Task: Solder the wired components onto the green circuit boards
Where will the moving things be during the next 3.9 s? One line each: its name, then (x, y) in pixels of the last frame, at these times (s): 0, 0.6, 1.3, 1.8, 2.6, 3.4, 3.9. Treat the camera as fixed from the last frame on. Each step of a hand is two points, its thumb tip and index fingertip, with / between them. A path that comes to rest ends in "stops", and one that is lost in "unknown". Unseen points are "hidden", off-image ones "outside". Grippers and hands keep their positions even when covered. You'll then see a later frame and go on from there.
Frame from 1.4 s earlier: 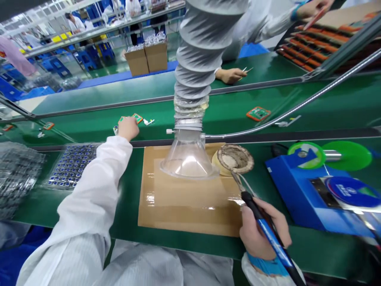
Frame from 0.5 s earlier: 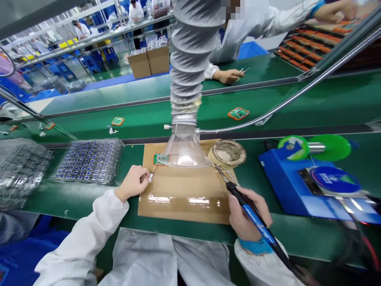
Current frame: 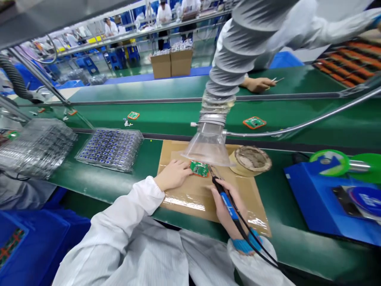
blue and black soldering iron: (226, 200) (208, 195) (209, 196) (212, 198) (214, 194) (228, 206) (224, 206)
green circuit board with orange rim: (199, 168) (195, 174) (194, 179) (193, 180) (193, 177) (195, 180) (195, 180)
left hand: (188, 175)/(189, 175) (110, 147)/(113, 145) (111, 146)/(111, 146) (149, 155)/(149, 157) (192, 187)/(190, 190) (183, 180)/(182, 185) (183, 180)/(182, 185)
right hand: (211, 189)/(214, 180) (199, 189)/(203, 178) (199, 189)/(202, 179) (200, 191)/(202, 180) (195, 185)/(202, 180) (212, 196)/(212, 193) (207, 194)/(208, 193)

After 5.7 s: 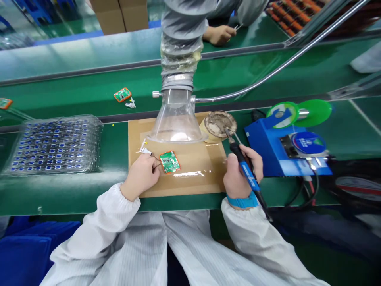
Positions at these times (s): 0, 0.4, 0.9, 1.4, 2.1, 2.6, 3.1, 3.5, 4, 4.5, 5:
blue and black soldering iron: (245, 168) (229, 181) (227, 180) (224, 177) (181, 181) (183, 177) (186, 174) (191, 170) (193, 169) (211, 177) (201, 177)
green circuit board with orange rim: (170, 162) (129, 154) (79, 94) stops
green circuit board with orange rim: (123, 95) (123, 95) (107, 96) (119, 102) (169, 165) (169, 164) (169, 162) (170, 156) (172, 155) stops
left hand: (156, 167)/(155, 172) (128, 139)/(123, 141) (113, 103)/(109, 104) (112, 103)/(111, 106) (77, 150)/(84, 147) (54, 151)/(57, 152) (154, 162)/(152, 163) (172, 167)/(171, 169) (166, 158)/(165, 162) (162, 156)/(158, 161) (162, 157)/(158, 160)
right hand: (231, 156)/(238, 147) (210, 168)/(215, 162) (209, 168)/(213, 161) (209, 167)/(211, 161) (171, 179)/(170, 163) unknown

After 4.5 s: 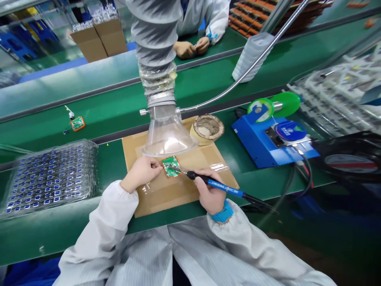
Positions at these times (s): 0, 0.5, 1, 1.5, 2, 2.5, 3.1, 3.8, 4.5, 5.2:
blue and black soldering iron: (211, 182) (202, 183) (201, 184) (200, 186) (200, 188) (200, 188) (201, 188) (234, 169) (230, 171) hidden
green circuit board with orange rim: (171, 166) (171, 166) (171, 166) (171, 166) (171, 166) (171, 166) (171, 166) (171, 168) (65, 126) (65, 126)
left hand: (160, 168)/(158, 174) (161, 169)/(157, 173) (159, 169)/(157, 174) (159, 169)/(157, 174) (160, 169)/(157, 174) (160, 169)/(157, 174) (160, 169)/(157, 174) (157, 171)/(155, 175) (117, 147)/(116, 144) (136, 201)/(138, 203)
right hand: (196, 176)/(194, 174) (186, 177)/(186, 175) (185, 179)/(185, 177) (184, 179)/(184, 178) (184, 180)/(184, 178) (183, 180)/(184, 178) (185, 181)/(186, 179) (218, 158)/(225, 151) (212, 162)/(217, 155) unknown

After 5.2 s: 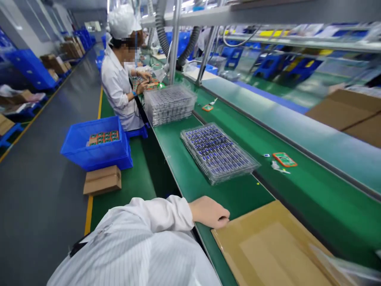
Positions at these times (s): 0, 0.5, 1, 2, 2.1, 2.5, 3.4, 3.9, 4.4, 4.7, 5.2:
left hand: (228, 221)/(222, 221) (223, 220)/(218, 221) (218, 213)/(215, 216) (246, 191)/(239, 192) (246, 191)/(239, 192) (243, 192)/(236, 194) (247, 203)/(241, 203) (246, 204)/(241, 205) (234, 160)/(233, 164) (217, 146)/(216, 145) (231, 148)/(226, 148)

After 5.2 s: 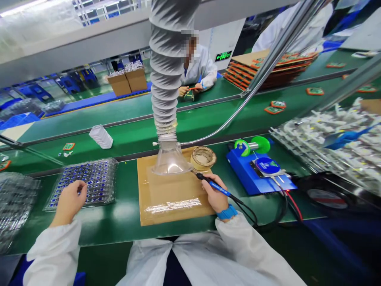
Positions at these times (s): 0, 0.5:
blue and black soldering iron: (214, 185) (225, 178)
left hand: (88, 187)/(88, 188) (144, 175)/(145, 178)
right hand: (202, 180)/(203, 178) (218, 170)/(219, 166)

